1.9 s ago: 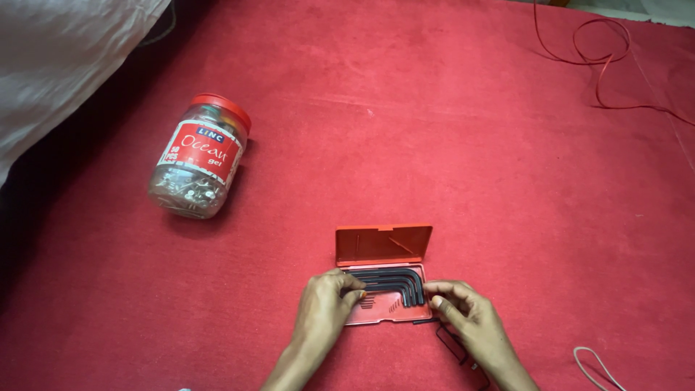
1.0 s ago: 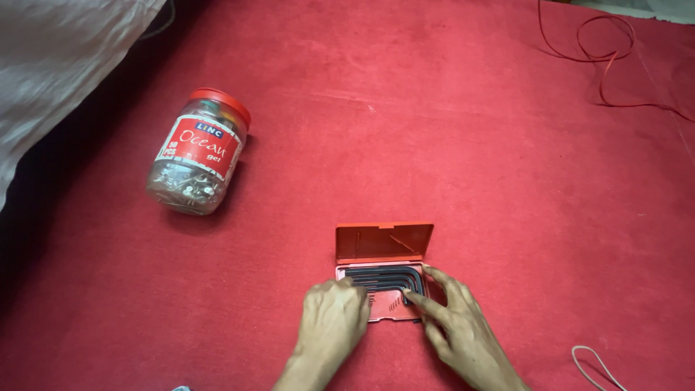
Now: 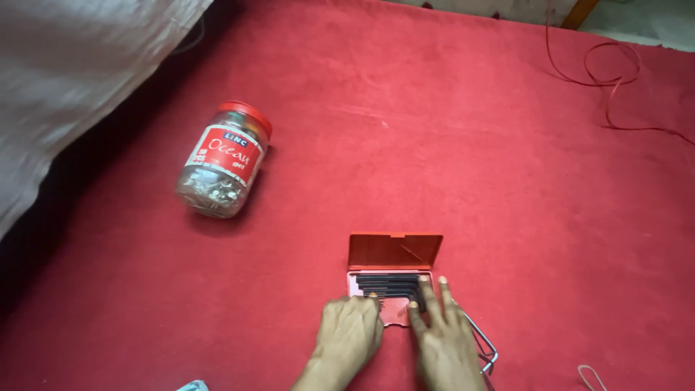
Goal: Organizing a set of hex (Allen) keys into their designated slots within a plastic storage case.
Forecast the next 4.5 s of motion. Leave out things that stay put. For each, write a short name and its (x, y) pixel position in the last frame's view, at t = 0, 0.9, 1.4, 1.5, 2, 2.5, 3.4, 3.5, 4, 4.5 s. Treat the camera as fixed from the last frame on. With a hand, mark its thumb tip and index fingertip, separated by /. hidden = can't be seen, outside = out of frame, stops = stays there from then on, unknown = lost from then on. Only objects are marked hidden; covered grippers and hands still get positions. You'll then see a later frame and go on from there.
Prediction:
medium black hex key: (439, 330) (439, 330) (450, 333) (458, 332) (472, 291) (404, 312) (396, 303) stops
long silver hex key: (480, 333) (480, 333) (466, 314) (478, 312) (490, 315) stops
left hand: (375, 315)/(369, 317) (369, 311)/(370, 310) (371, 305)/(371, 303) (371, 306)/(373, 303) (371, 299)/(375, 283) (391, 313)/(395, 307) (373, 303)/(373, 300) (374, 304)/(373, 303) (372, 309)/(369, 305) (368, 310)/(367, 304)
right hand: (426, 332)/(413, 295) (480, 316)/(481, 320) (466, 334)/(468, 326) (477, 334)/(477, 326) (492, 312)/(489, 307) (432, 325)/(427, 318) (450, 308)/(442, 301) (448, 309)/(439, 302) (445, 311)/(437, 305) (431, 322)/(424, 310)

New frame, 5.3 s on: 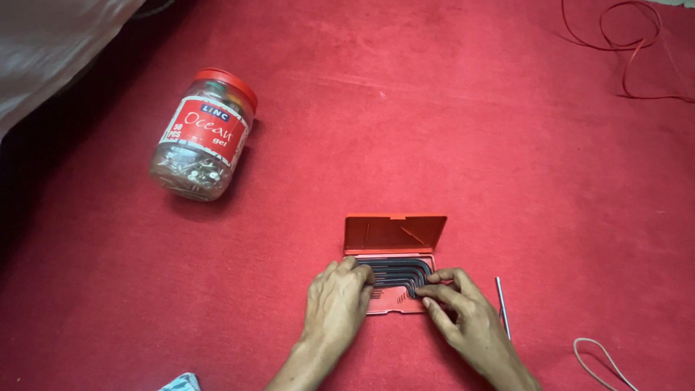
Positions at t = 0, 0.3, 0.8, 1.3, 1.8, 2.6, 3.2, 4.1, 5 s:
slim black hex key: (461, 328) (461, 328) (461, 328) (461, 328) (461, 328) (461, 328) (461, 328) (461, 328) (547, 277)
left hand: (365, 290)/(366, 284) (364, 289)/(362, 284) (365, 289)/(361, 285) (359, 302)/(363, 298) (372, 310)/(363, 290) (369, 320)/(365, 288) (368, 322)/(367, 297) (368, 284)/(364, 274) (384, 282)/(390, 276)
right hand: (428, 303)/(417, 287) (429, 302)/(417, 287) (430, 302)/(418, 287) (430, 301)/(418, 285) (424, 309)/(412, 287) (422, 306)/(408, 285) (418, 314)/(406, 278) (482, 334)/(478, 337) (563, 297)/(557, 285)

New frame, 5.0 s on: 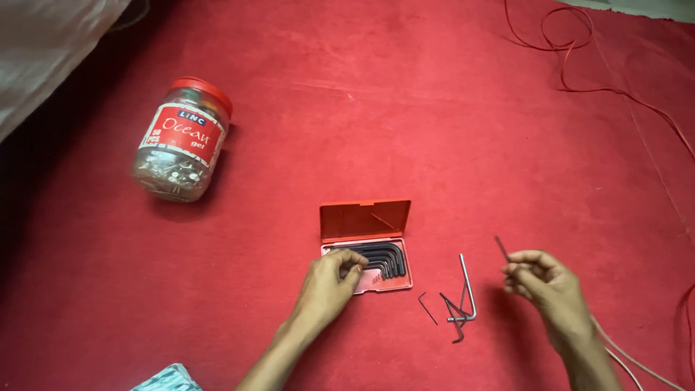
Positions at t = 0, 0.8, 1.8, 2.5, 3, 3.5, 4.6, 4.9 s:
slim black hex key: (504, 252) (391, 284) (365, 272) stops
left hand: (357, 267)/(363, 262) (373, 284)/(373, 279) (346, 275)/(341, 276) (346, 277)/(340, 276) (344, 279)/(340, 270) (341, 275)/(339, 270) (383, 323)/(364, 272) (378, 327)/(363, 267)
right hand: (518, 268)/(512, 258) (409, 291)/(408, 281) (415, 282)/(408, 271) (392, 306)/(382, 274) (392, 306)/(383, 275) (393, 306)/(382, 276) (395, 308)/(381, 273) (398, 310)/(381, 278)

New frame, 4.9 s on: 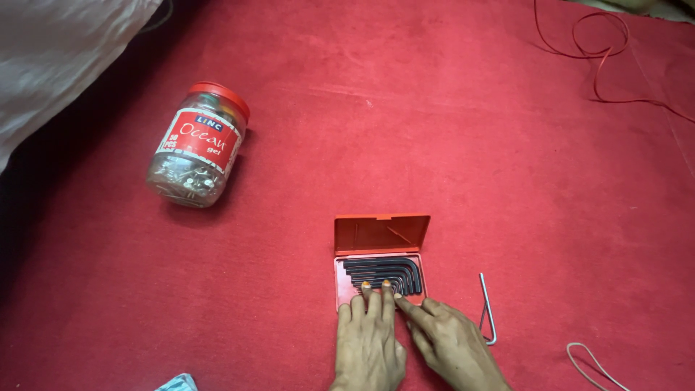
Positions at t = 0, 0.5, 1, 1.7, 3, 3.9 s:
left hand: (395, 346)/(381, 282) (394, 342)/(381, 287) (393, 344)/(382, 283) (385, 359)/(374, 299) (362, 312)/(360, 288) (353, 264)/(352, 254)
right hand: (416, 329)/(399, 294) (408, 330)/(395, 298) (412, 321)/(400, 296) (394, 329)/(380, 287) (441, 296)/(425, 272) (482, 359)/(494, 361)

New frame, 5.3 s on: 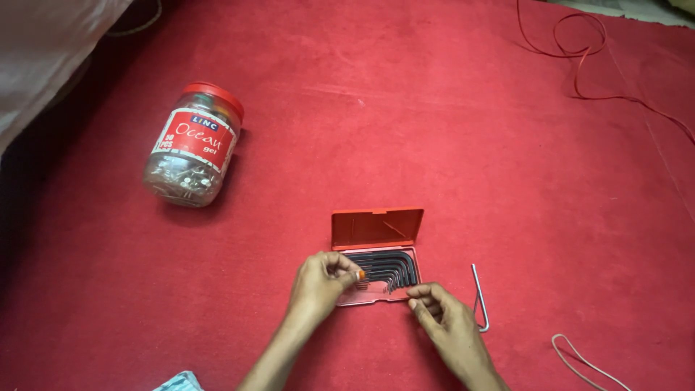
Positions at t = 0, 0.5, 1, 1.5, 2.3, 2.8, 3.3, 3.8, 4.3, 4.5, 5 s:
left hand: (357, 275)/(354, 276) (360, 280)/(354, 282) (360, 279)/(353, 280) (356, 284)/(351, 284) (354, 285)/(351, 285) (353, 283)/(353, 278) (349, 283)/(352, 282) (344, 280)/(347, 281) (345, 302)/(346, 293) (344, 309)/(347, 291) (336, 313)/(346, 286)
right hand: (413, 305)/(410, 295) (415, 305)/(412, 298) (412, 307)/(410, 302) (407, 315)/(401, 296) (399, 323)/(389, 286) (399, 324)/(392, 283) (397, 327)/(389, 275) (397, 328)/(387, 277) (397, 327)/(388, 278) (396, 328)/(388, 277) (395, 314)/(388, 276)

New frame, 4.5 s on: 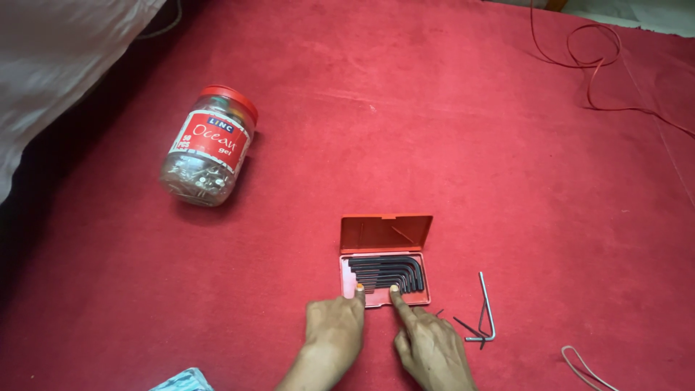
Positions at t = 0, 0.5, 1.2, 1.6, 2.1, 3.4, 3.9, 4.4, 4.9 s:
thin black hex key: (469, 328) (469, 328) (469, 328) (469, 328) (466, 329) (389, 293) (383, 303) (380, 296) (380, 295)
left hand: (351, 315)/(355, 297) (343, 318)/(354, 292) (356, 289)/(352, 284) (355, 284)/(354, 281) (355, 281)/(353, 280) (365, 290)/(368, 285) (359, 300)/(366, 297) (353, 294)/(355, 276) (350, 291)/(357, 274)
right hand: (403, 336)/(396, 284) (402, 321)/(396, 283) (494, 290)/(489, 286) (495, 318)/(497, 322) (480, 333)/(479, 336) (409, 307)/(406, 298) (398, 318)/(399, 314) (399, 313)/(396, 306) (401, 311)/(396, 302)

